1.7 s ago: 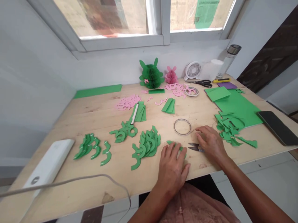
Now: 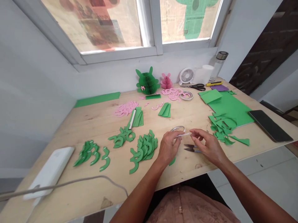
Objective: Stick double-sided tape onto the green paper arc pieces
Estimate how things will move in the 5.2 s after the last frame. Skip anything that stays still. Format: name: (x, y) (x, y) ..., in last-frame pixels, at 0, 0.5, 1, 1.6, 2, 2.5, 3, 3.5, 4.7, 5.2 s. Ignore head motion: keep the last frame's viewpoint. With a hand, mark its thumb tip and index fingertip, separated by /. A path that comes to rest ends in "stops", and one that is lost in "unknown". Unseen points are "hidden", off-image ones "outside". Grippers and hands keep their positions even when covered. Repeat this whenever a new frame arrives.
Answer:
blue-handled thread snips: (195, 149) (197, 149) (196, 145) (194, 143) (193, 144) (192, 143) (192, 142) (192, 142) (208, 140) (197, 147)
thin double-sided tape roll: (178, 132) (175, 133) (175, 134) (175, 138) (177, 139) (177, 139) (178, 140) (177, 139) (180, 116) (180, 115)
small white tape piece: hidden hidden hidden hidden hidden hidden hidden hidden (201, 128) (188, 135)
left hand: (180, 138)/(186, 134) (179, 133)/(181, 129) (179, 134)/(179, 130) (181, 137)/(181, 134) (182, 139)/(182, 136) (183, 140)/(183, 134) (183, 140)/(182, 134) (183, 140)/(183, 134) (184, 120)/(190, 114) (182, 133)/(184, 133)
right hand: (194, 138)/(189, 133) (202, 154)/(197, 146) (200, 149)/(199, 146) (195, 148)/(192, 143) (192, 148)/(188, 142) (192, 148)/(187, 140) (193, 147)/(186, 140) (192, 147)/(187, 140) (206, 144)/(203, 137) (197, 152)/(193, 143)

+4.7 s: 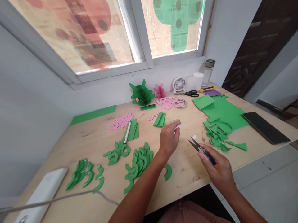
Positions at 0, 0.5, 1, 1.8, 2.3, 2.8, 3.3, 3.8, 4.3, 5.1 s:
blue-handled thread snips: (201, 150) (191, 158) (180, 171) (177, 164) (173, 167) (175, 167) (175, 167) (176, 167) stops
small white tape piece: (194, 137) (182, 145) (169, 160) (166, 158) (163, 159) (163, 159) stops
left hand: (177, 130)/(183, 123) (174, 145)/(177, 144) (170, 161)/(168, 165) (165, 160)/(166, 161) (161, 161)/(162, 162) (163, 162)/(164, 163) stops
right hand: (200, 154)/(197, 147) (192, 164)/(187, 154) (182, 176)/(177, 166) (181, 170)/(177, 165) (175, 173)/(172, 166) (174, 174)/(172, 169) (174, 174)/(172, 166) (175, 173)/(172, 166) (175, 173)/(173, 165) (176, 172)/(174, 165)

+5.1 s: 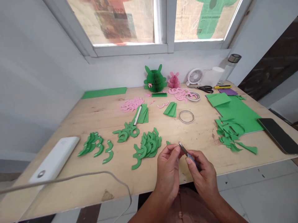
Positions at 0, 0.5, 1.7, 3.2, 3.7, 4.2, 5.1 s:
blue-handled thread snips: (189, 155) (189, 154) (190, 156) (195, 151) stops
small white tape piece: (180, 144) (180, 144) (181, 146) (186, 151) (188, 152) stops
left hand: (180, 147)/(178, 149) (180, 147)/(179, 149) (181, 148)/(180, 149) (187, 153)/(186, 153) (187, 155)/(188, 155) (187, 157)/(189, 158) (187, 157)/(187, 158)
right hand: (187, 160)/(185, 153) (188, 159)/(186, 153) (187, 162)/(186, 154) (190, 153)/(191, 147) (189, 154)/(191, 147) stops

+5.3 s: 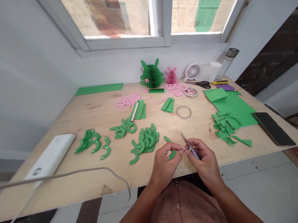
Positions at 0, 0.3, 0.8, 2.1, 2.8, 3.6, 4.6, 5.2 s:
blue-handled thread snips: (190, 146) (189, 147) (188, 147) (186, 152) (185, 153) (183, 148) stops
small white tape piece: (184, 149) (183, 149) (182, 150) (175, 144) (175, 143) (178, 144) (177, 142) (177, 141)
left hand: (182, 150)/(183, 154) (181, 151)/(183, 152) (179, 153)/(182, 156) (176, 147)/(175, 147) (177, 148)/(175, 148) (180, 145)/(177, 146) stops
right hand: (185, 150)/(186, 144) (184, 150)/(184, 145) (183, 150)/(184, 144) (184, 157)/(181, 152) (184, 157)/(180, 153) (186, 153)/(182, 152) (186, 151)/(182, 149) (184, 151)/(180, 148)

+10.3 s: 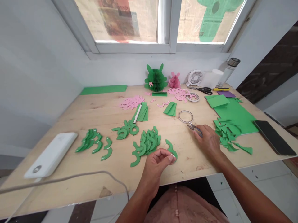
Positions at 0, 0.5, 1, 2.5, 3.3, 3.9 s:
small white tape piece: (173, 155) (170, 162) (172, 156) (171, 158) (176, 146) (175, 144)
left hand: (174, 156)/(173, 158) (169, 162)/(167, 164) (172, 156)/(170, 157) (170, 160)/(171, 160) (173, 159)/(175, 150) (179, 164)/(180, 153)
right hand: (194, 131)/(196, 128) (192, 127)/(194, 125) (182, 147)/(179, 147) (174, 159)/(174, 163) (178, 147)/(178, 151) (177, 145)/(176, 147)

